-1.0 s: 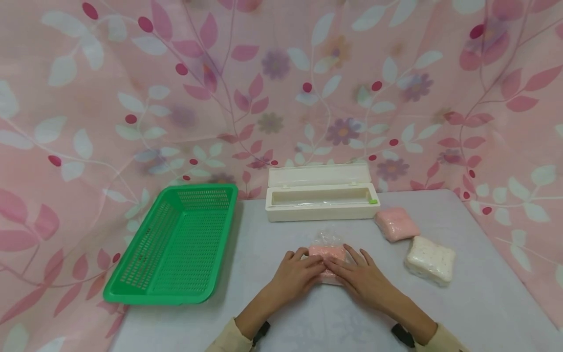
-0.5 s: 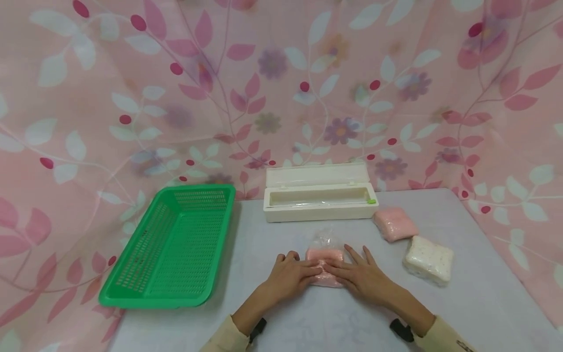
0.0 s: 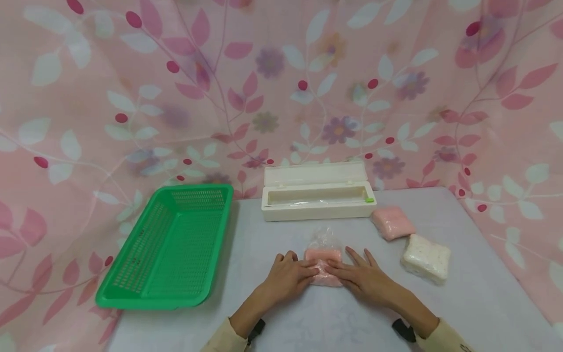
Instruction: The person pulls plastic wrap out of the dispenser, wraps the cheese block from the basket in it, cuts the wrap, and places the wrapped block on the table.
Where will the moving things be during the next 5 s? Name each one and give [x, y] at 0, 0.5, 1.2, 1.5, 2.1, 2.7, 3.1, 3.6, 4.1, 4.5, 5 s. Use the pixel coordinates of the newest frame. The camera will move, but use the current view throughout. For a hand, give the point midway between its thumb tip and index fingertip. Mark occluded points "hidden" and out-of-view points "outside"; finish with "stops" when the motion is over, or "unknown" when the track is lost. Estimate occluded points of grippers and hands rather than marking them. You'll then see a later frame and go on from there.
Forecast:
left hand: [315, 277] [311, 270] [313, 278] [317, 280] [312, 271] [311, 277] [321, 284] [299, 275] [309, 297] [308, 297] [311, 291]
right hand: [333, 276] [342, 263] [348, 257] [348, 257] [350, 258] [349, 259] [348, 261] [347, 262] [340, 285] [331, 296] [327, 288]

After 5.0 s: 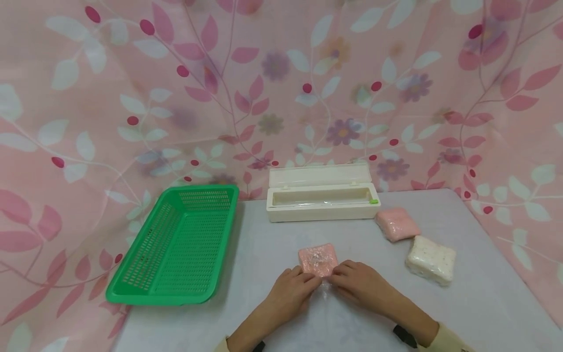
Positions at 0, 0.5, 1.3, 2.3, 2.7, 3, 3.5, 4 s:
left hand: [315, 291] [313, 275] [307, 264] [310, 272] [307, 276] [307, 278] [309, 283] unknown
right hand: [331, 287] [331, 273] [327, 263] [324, 274] [328, 277] stops

